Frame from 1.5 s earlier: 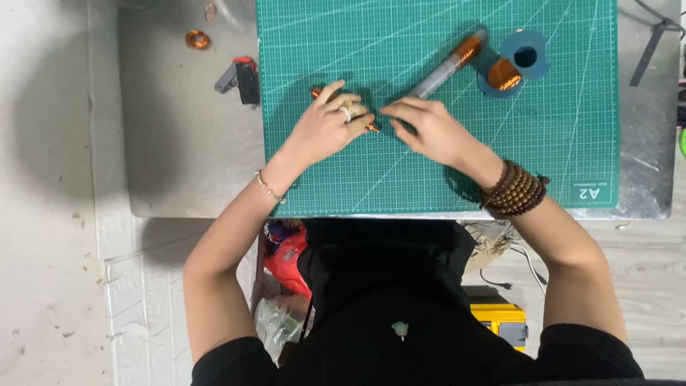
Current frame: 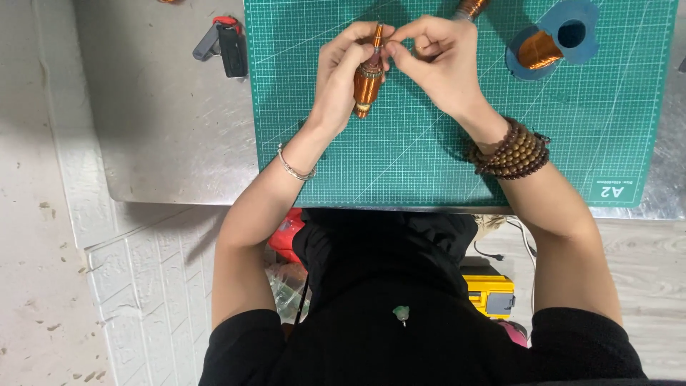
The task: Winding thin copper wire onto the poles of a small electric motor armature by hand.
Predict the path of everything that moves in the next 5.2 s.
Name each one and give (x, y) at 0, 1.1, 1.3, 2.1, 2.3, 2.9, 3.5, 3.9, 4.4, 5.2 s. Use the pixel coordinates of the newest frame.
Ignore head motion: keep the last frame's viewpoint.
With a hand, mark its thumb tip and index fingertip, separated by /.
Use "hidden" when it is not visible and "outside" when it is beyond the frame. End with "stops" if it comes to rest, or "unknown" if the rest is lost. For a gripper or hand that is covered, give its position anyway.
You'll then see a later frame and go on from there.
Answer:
copper-wound armature: (370, 77) (370, 79) (370, 78) (377, 71) (374, 73) (372, 76) (376, 74) (377, 72) (362, 62) (331, 78)
grey tube wrapped with copper wire: (469, 9) (469, 9) (469, 9) (469, 9) (469, 9) (469, 9) (469, 9) (469, 9) (469, 9) outside
left hand: (371, 47)/(391, 35) (368, 49)/(384, 42) (370, 49)/(388, 34) (380, 47)/(392, 23) (377, 45)/(391, 26) (377, 48)/(392, 32) (392, 58)/(399, 21) (393, 56)/(398, 26) (377, 54)/(387, 34) (334, 47)/(350, 29)
right hand: (389, 41)/(390, 48) (388, 43)/(389, 47) (389, 41)/(390, 45) (393, 38)/(395, 41) (391, 39)/(392, 43) (388, 42)/(393, 46) (392, 39)/(397, 46) (392, 41)/(398, 43) (406, 59)/(407, 60) (437, 41)/(448, 49)

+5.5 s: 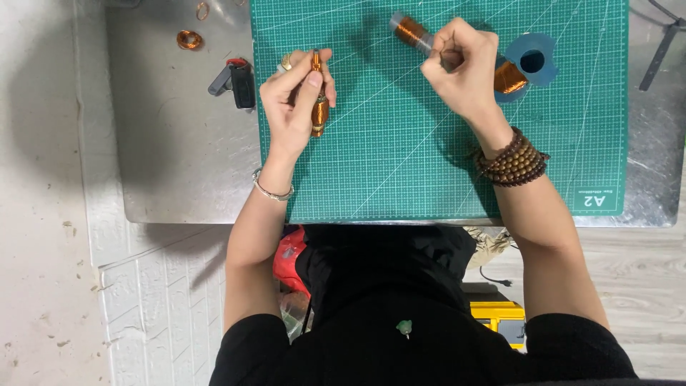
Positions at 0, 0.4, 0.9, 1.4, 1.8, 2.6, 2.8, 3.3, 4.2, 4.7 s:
copper-wound armature: (318, 98) (319, 95) (354, 101) (357, 110) (357, 111) (359, 112) (361, 110) (366, 102) (358, 109) (357, 110)
left hand: (317, 72)/(330, 53) (318, 68)/(333, 58) (360, 83)/(371, 65) (360, 86)/(374, 64) (360, 91)/(377, 76) (370, 92)/(378, 64) (371, 90)/(379, 63) (369, 85)/(375, 62) (358, 94)/(377, 90) (360, 96)/(379, 90)
right hand: (431, 53)/(439, 58) (437, 39)/(439, 39) (370, 76)/(367, 67) (372, 79)/(377, 87) (373, 81)/(379, 89) (373, 82)/(377, 91) (375, 79)/(378, 86) (379, 74)/(387, 84) (367, 89)/(376, 96) (367, 89)/(372, 96)

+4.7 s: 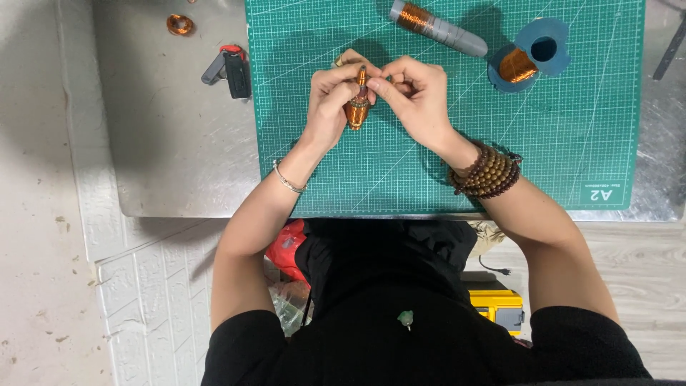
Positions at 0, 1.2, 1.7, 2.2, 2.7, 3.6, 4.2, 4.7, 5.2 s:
copper-wound armature: (358, 101) (365, 92) (367, 90) (367, 83) (365, 91) (364, 93) (368, 90) (367, 90) (360, 94)
left hand: (361, 86)/(381, 80) (371, 73)/(375, 52) (378, 78)/(380, 51) (375, 77)/(377, 57) (376, 78)/(375, 66) (378, 80)/(375, 68) (374, 75)/(380, 66) (374, 75)/(380, 67) (364, 85)/(365, 88)
right hand: (369, 79)/(374, 86) (378, 67)/(384, 76) (379, 66)/(387, 75) (380, 65)/(384, 73) (380, 67)/(385, 75) (381, 66)/(389, 76) (380, 69)/(388, 79) (381, 68)/(388, 77) (371, 84)/(378, 91)

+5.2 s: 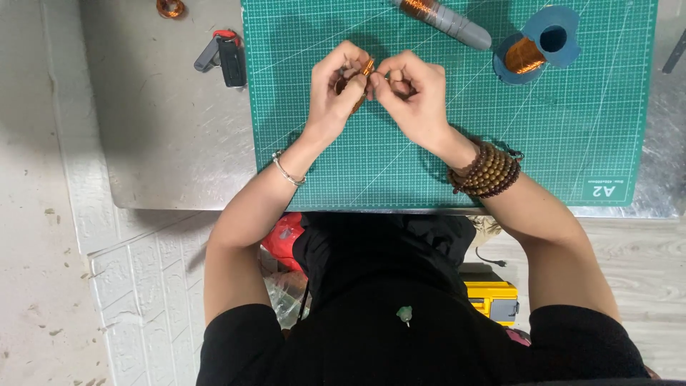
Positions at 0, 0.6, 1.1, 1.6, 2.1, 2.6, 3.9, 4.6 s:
left hand: (365, 75)/(366, 78) (369, 76)/(361, 81) (376, 71)/(376, 70) (373, 69)/(383, 50) (373, 70)/(372, 60) (364, 82)/(364, 77) stops

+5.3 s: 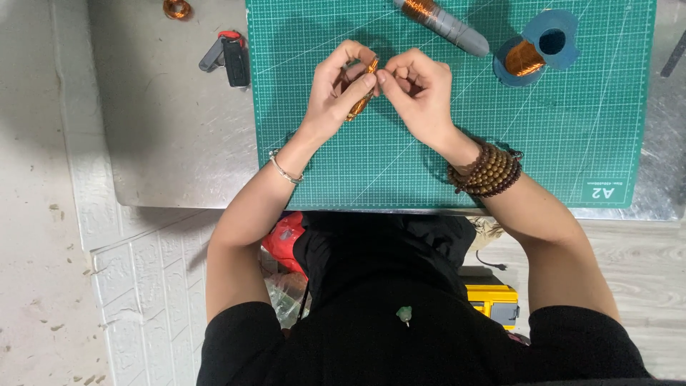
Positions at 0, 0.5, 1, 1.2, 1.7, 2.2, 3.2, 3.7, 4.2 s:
copper-wound armature: (362, 92) (365, 90) (367, 86) (368, 86) (369, 85) (370, 84) (369, 78) stops
left hand: (376, 75)/(373, 66) (376, 73)/(378, 67) (375, 69)/(381, 65) (374, 67)/(380, 64) (374, 68)/(381, 67) (373, 68)/(382, 65) (379, 75)/(386, 60) (379, 72)/(388, 54) (382, 75)/(380, 55)

